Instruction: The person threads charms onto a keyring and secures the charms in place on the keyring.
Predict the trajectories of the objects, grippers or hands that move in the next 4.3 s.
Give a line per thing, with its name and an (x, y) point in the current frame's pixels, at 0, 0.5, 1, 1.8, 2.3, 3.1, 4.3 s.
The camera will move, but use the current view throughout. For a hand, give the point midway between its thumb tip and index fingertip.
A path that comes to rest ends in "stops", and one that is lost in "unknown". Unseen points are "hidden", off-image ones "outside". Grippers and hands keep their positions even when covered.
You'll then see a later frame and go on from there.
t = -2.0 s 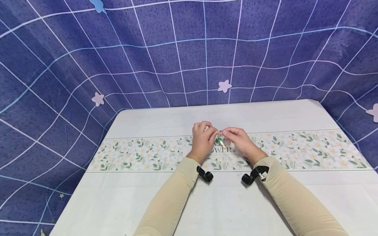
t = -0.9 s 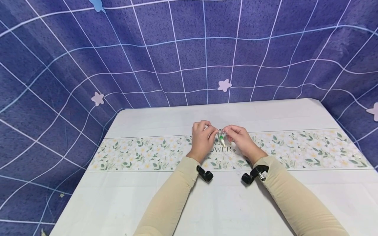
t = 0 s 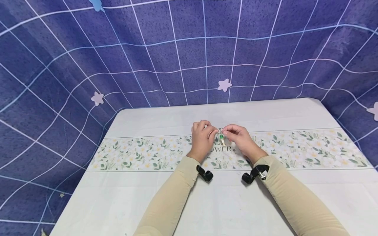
small silver key: (217, 135) (217, 135) (217, 135) (215, 131) (217, 129) (210, 129) (212, 133)
left hand: (213, 130) (213, 130) (213, 130) (214, 126) (213, 124) (205, 123) (211, 127)
right hand: (219, 132) (219, 131) (219, 132) (214, 138) (215, 141) (216, 137) (220, 139)

